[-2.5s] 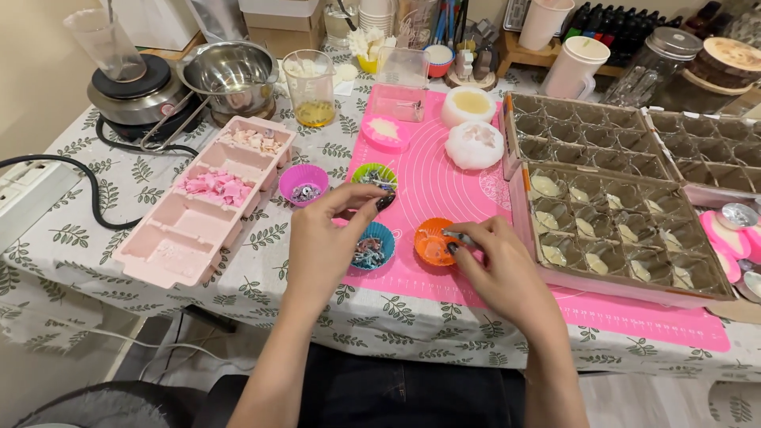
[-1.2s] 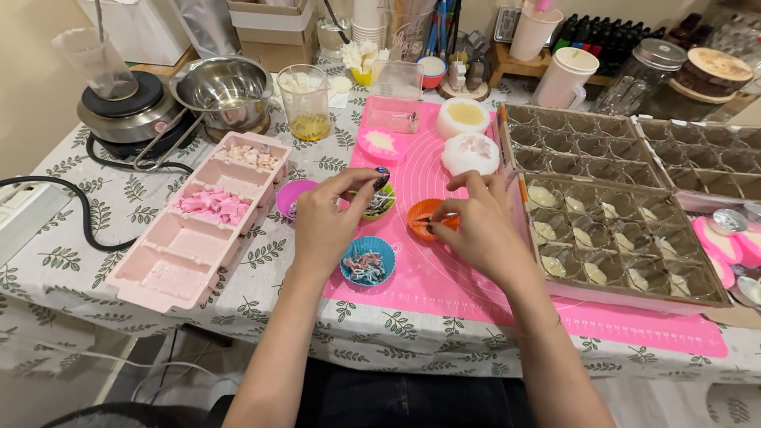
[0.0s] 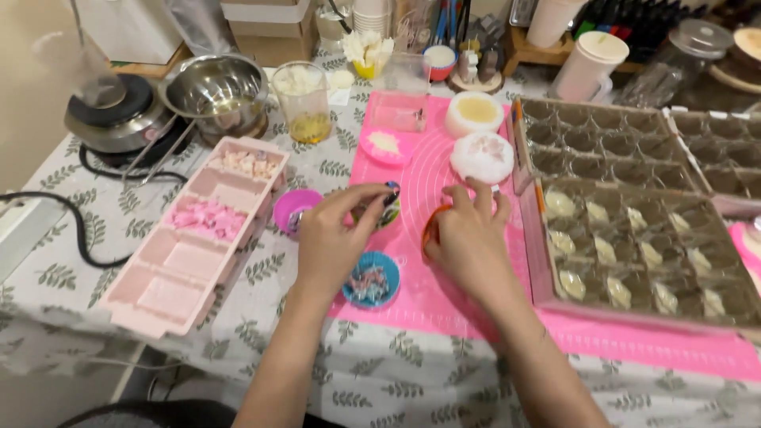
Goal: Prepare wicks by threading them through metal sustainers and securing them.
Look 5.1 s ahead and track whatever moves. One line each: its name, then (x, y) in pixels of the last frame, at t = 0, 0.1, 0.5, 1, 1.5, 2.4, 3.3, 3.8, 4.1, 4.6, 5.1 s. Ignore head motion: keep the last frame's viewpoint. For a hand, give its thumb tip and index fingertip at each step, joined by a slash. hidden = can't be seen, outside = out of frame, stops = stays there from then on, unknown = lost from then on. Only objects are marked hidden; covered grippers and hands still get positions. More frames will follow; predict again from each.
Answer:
small round metal sustainer: hidden hidden hidden hidden hidden (375, 209) (406, 215) (401, 218) (379, 218) (371, 226) (365, 228)
left hand: (382, 202)/(383, 187) (376, 186)/(379, 167) (348, 177)/(346, 161) (425, 275)/(436, 258) (438, 294)/(441, 262) (354, 215)/(373, 198) (392, 221)/(395, 193) (387, 222)/(389, 197) (360, 222)/(365, 199) (352, 237)/(353, 211) (349, 237)/(350, 210)
right hand: (432, 247)/(438, 235) (436, 237)/(446, 219) (433, 222)/(441, 216) (476, 248)/(475, 241) (479, 273)/(471, 254) (441, 246)/(436, 234) (444, 231)/(442, 220) (443, 241)/(442, 231) (449, 241)/(441, 224) (460, 244)/(452, 232) (441, 300)/(443, 286)

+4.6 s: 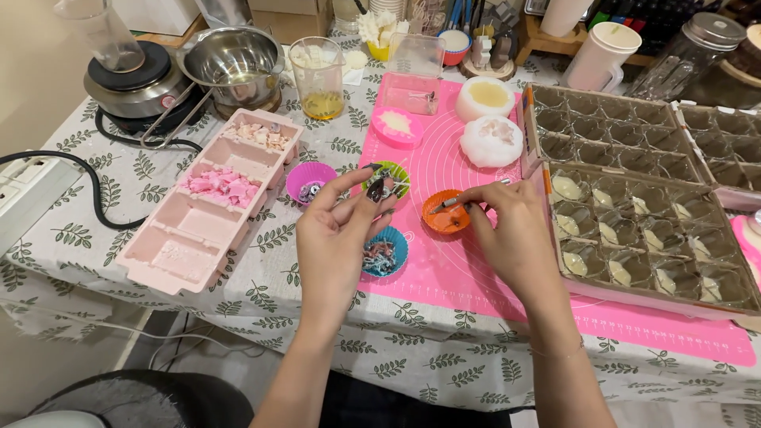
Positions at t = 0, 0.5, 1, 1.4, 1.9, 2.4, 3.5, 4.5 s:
silver craft knife: (471, 195) (471, 194) (474, 193) (475, 195) (491, 216) (490, 216) (485, 211) (474, 243)
small round metal sustainer: (388, 187) (381, 189) (398, 200) (409, 203) (422, 205) stops
left hand: (370, 195)/(371, 172) (366, 196)/(367, 173) (382, 199)/(392, 180) (394, 201)/(403, 186) (407, 207)/(408, 180) (406, 206)/(402, 174) (408, 202)/(396, 170) (406, 204)/(393, 171)
right hand: (471, 212)/(463, 200) (449, 264)/(452, 252) (481, 196)/(497, 175) (472, 201)/(466, 192) (492, 216)/(490, 202) (489, 216)/(484, 202) (475, 214)/(470, 196) (463, 221)/(470, 251)

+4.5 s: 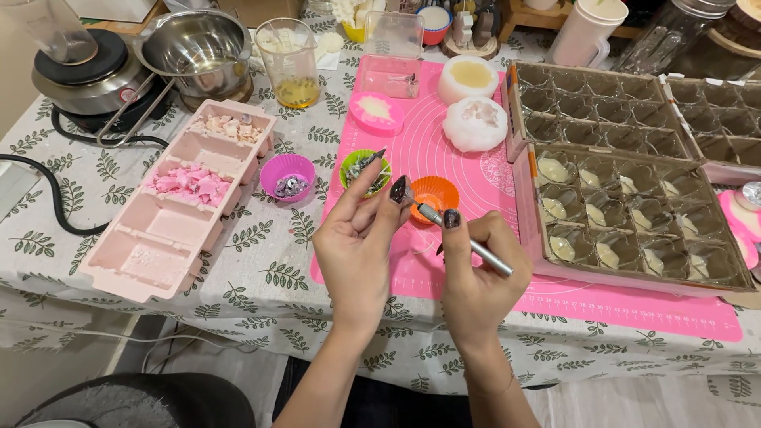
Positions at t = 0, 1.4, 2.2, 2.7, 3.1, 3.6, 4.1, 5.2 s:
silver craft knife: (466, 240) (497, 224) (461, 202) (424, 218) stops
small round metal sustainer: (407, 197) hidden hidden (380, 187) (388, 195) (400, 203) (407, 201) (426, 206)
short white wick: (421, 252) (421, 252) (421, 252) (421, 252) (422, 254) (425, 233) (428, 207) (430, 211)
left hand: (391, 199)/(376, 163) (418, 186)/(397, 143) (397, 176)/(377, 142) (367, 187)/(345, 153) (374, 196)/(354, 160) (387, 202)/(366, 166) (393, 201)/(369, 166) (410, 211)/(379, 175)
right hand: (454, 217)/(463, 248) (492, 215)/(481, 217) (456, 207)/(441, 185) (451, 231)/(439, 195) (427, 268)/(429, 254) (462, 242)/(462, 235) (433, 223)/(432, 205) (430, 223)/(439, 215)

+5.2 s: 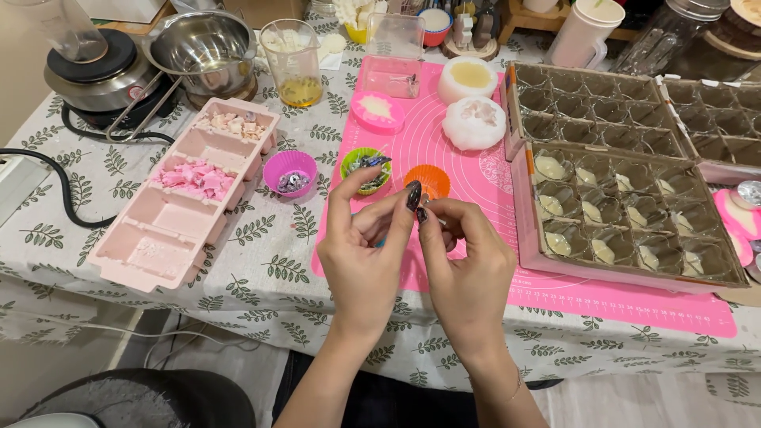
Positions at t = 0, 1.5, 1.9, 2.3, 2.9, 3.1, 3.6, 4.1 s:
short white wick: (424, 204) (427, 214) (433, 209) (450, 204) (461, 203) (437, 209) stops
left hand: (406, 205)/(377, 170) (410, 206)/(383, 164) (417, 205)/(387, 163) (409, 197)/(378, 156) (413, 198)/(385, 161) (415, 198)/(387, 163) (419, 201)/(392, 166) (421, 206)/(392, 163)
right hand: (426, 216)/(434, 209) (436, 225)/(441, 210) (448, 215)/(449, 200) (465, 215)/(463, 201) (461, 216)/(455, 182) (447, 222)/(456, 190) stops

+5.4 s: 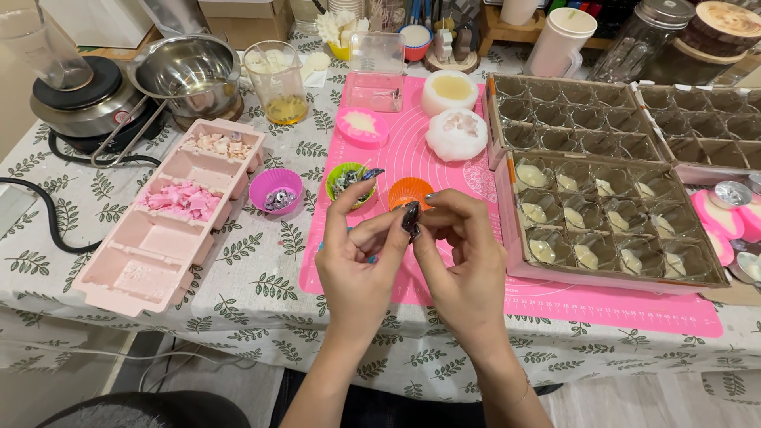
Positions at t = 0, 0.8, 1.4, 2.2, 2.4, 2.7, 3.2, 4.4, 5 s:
small round metal sustainer: (414, 220) (400, 211) (385, 209) (352, 175) (344, 175) (340, 178) hidden hidden hidden
short white wick: hidden (407, 216) (405, 217) (364, 168) (358, 168) (355, 172) hidden hidden hidden
left hand: (402, 223)/(371, 184) (393, 223)/(368, 180) (377, 212)/(349, 166) (259, 204)/(327, 176) (249, 207)/(317, 175) (249, 219)/(312, 173) (167, 259)/(208, 192) (333, 316)/(244, 222) (363, 265)/(308, 199)
right hand: (418, 230)/(435, 198) (419, 228)/(438, 192) (409, 233)/(424, 194) (411, 212)/(417, 178) (386, 188)/(391, 169) (372, 181)/(377, 174) (367, 167)/(374, 157) (414, 187)/(418, 162) (379, 197)/(374, 187)

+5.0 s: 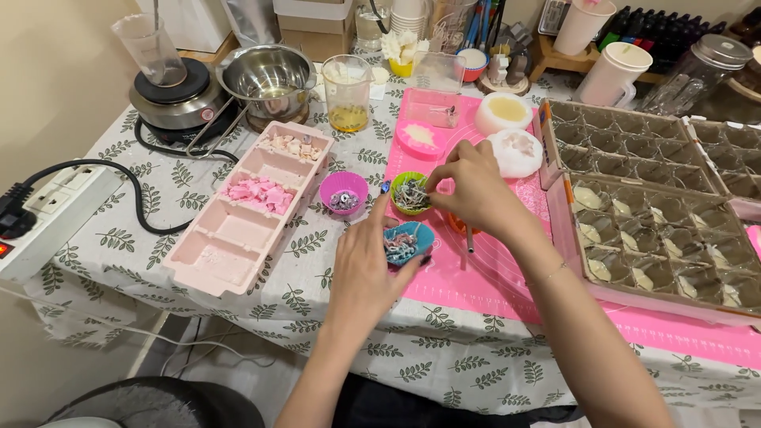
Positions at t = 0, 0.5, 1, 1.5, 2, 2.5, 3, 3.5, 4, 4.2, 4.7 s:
left hand: (421, 259)/(381, 194) (412, 247)/(361, 192) (430, 268)/(362, 188) (428, 267)/(361, 185) (421, 263)/(356, 185) (417, 261)/(365, 189) (404, 253)/(360, 192) (409, 239)/(389, 183) (409, 245)/(388, 185) (404, 240)/(383, 185) (408, 240)/(391, 190)
right hand: (434, 200)/(430, 190) (434, 202)/(431, 194) (436, 226)/(435, 222) (427, 187)/(418, 169) (423, 190)/(417, 181) (419, 187)/(414, 180) (423, 181)/(421, 168) (426, 227)/(419, 222) (431, 235)/(423, 227) (424, 236)/(418, 227) (432, 236)/(430, 219)

